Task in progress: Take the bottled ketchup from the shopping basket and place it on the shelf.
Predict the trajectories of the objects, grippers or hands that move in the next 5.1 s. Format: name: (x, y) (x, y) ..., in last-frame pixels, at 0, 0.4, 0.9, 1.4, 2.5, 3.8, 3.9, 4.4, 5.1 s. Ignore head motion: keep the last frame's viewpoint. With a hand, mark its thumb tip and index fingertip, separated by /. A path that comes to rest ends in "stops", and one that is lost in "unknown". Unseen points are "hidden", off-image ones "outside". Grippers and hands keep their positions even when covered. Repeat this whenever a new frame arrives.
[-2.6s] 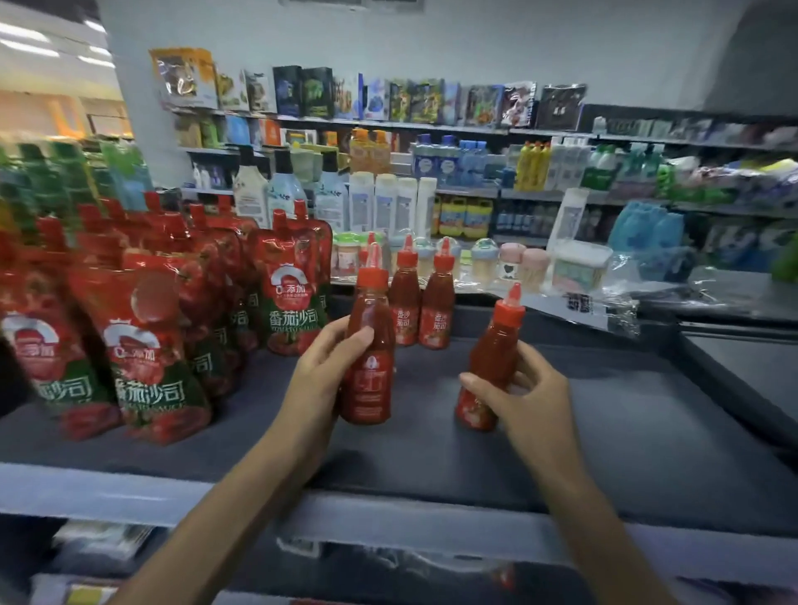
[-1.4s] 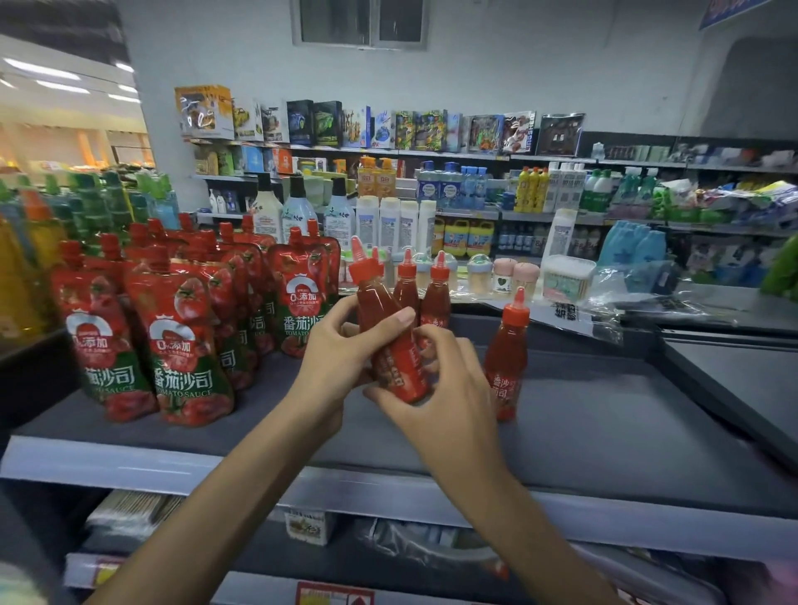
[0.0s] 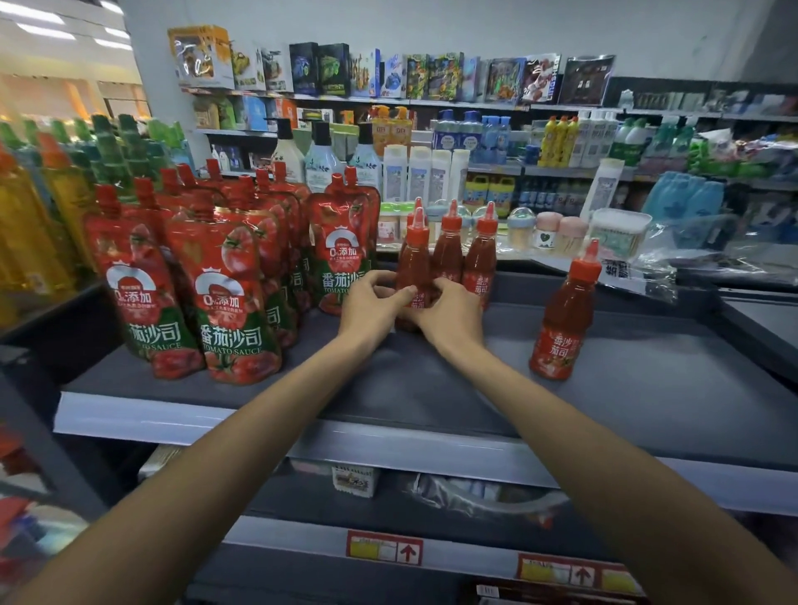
red ketchup squeeze bottle: (566, 321) (566, 321) (566, 321) (566, 321) (566, 321) (456, 279) (454, 278) stops
left hand: (413, 286)/(401, 279) (414, 309)/(396, 290) (411, 310)/(395, 291) (411, 300)/(398, 285) (521, 340)/(512, 321) (418, 301)/(388, 280) (424, 305)/(392, 281) (426, 310)/(402, 292) (424, 308)/(403, 290)
right hand: (390, 304)/(415, 296) (419, 319)/(428, 295) (410, 319)/(421, 295) (414, 317)/(421, 290) (567, 357)/(577, 352) (448, 322)/(455, 295) (446, 320)/(453, 296) (435, 321)/(458, 298) (436, 320)/(456, 301)

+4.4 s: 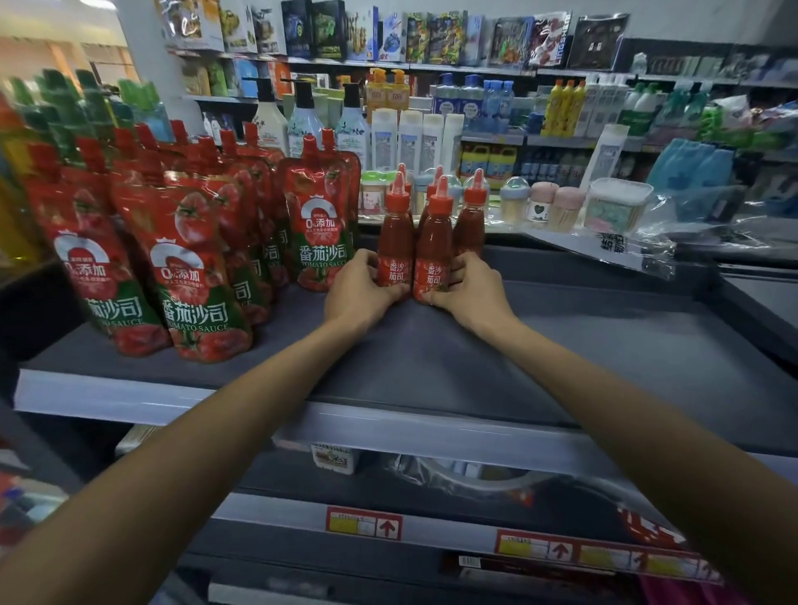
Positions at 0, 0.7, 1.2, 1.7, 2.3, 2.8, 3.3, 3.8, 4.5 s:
left hand: (409, 285)/(385, 267) (407, 283)/(385, 264) (407, 284)/(382, 267) (406, 284)/(382, 267) (397, 304)/(370, 282) (554, 425)/(560, 395) outside outside outside
right hand: (419, 298)/(443, 273) (420, 296)/(441, 277) (419, 295)/(443, 275) (419, 295)/(441, 276) (459, 315)/(468, 290) (639, 449)/(654, 400) outside unknown

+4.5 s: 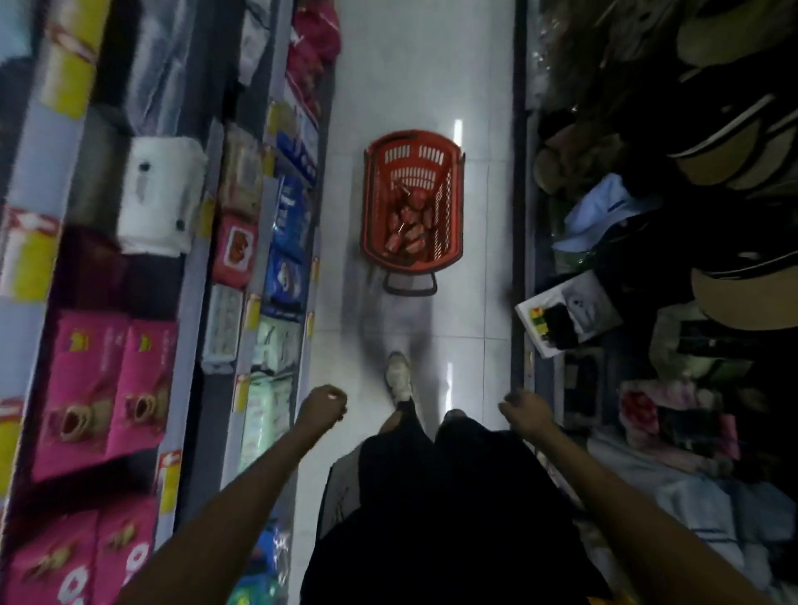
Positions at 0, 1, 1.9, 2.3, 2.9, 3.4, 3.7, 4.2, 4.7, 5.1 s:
red ketchup squeeze bottle: hidden hidden (394, 241) (410, 222) (396, 198) (397, 208) (394, 202) (384, 117) outside outside
red ketchup squeeze bottle: hidden hidden hidden hidden hidden hidden (422, 191) (419, 83) outside outside
left hand: (344, 402)/(346, 406) (366, 236)/(364, 242) (378, 203)/(361, 193) (377, 198)/(363, 185) (401, 187)/(400, 194) (401, 199)/(402, 205) (399, 196)/(400, 198) (395, 95)/(398, 118) outside outside
right hand: (498, 404)/(507, 416) (434, 186)/(437, 194) (392, 229)/(406, 233) (401, 225)/(415, 222) (423, 193)/(420, 192) (409, 196)/(416, 184) (419, 197)/(418, 193) (418, 86)/(423, 82) outside outside

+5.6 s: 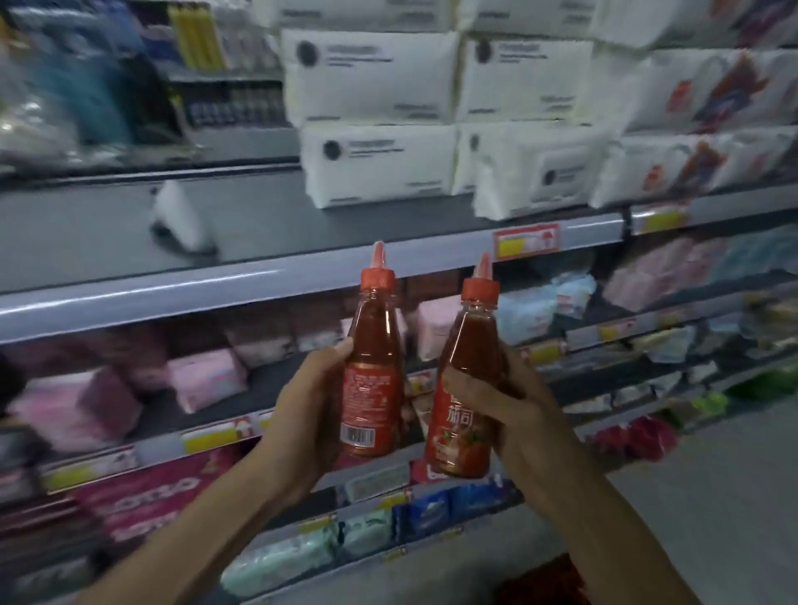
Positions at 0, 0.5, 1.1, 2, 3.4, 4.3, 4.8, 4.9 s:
red ketchup squeeze bottle: (373, 365) outside outside outside outside outside outside outside
red ketchup squeeze bottle: (468, 380) outside outside outside outside stops
left hand: (358, 344)/(402, 360) outside outside outside outside outside outside outside
right hand: (445, 388)/(449, 340) outside outside outside outside outside outside outside

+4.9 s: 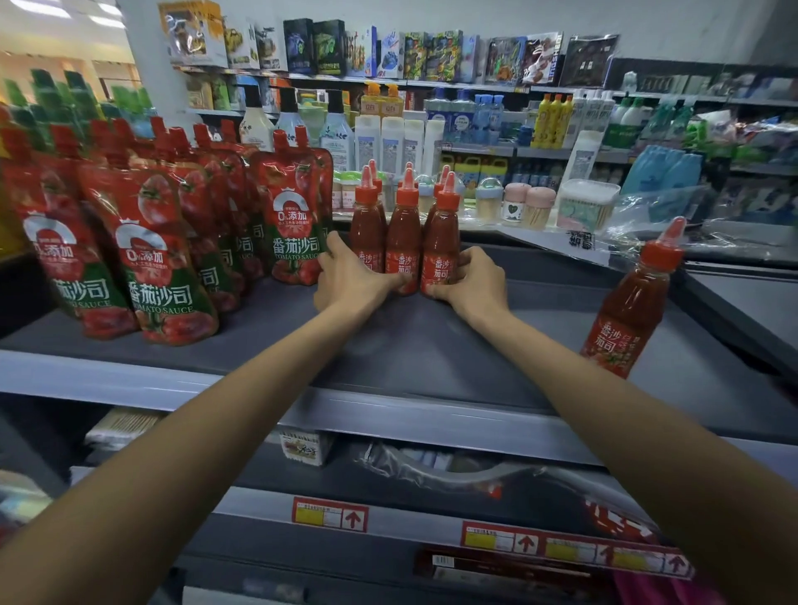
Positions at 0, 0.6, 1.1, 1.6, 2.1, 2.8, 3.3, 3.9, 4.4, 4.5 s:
left hand: (410, 272)/(337, 237) (403, 271)/(342, 248) (420, 221)/(393, 222) (420, 215)/(402, 234) (419, 232)/(384, 224) (415, 279)/(359, 261) (382, 282)/(358, 270) (393, 287)/(379, 282) (653, 315)/(627, 263) (654, 325)/(645, 281)
right hand: (423, 288)/(452, 268) (420, 288)/(450, 269) (418, 288)/(446, 273) (423, 289)/(445, 272) (423, 290)/(448, 272) (424, 290)/(448, 271) (423, 290)/(447, 273) (451, 312)/(463, 287) (638, 384)/(664, 358) (617, 379)/(651, 347)

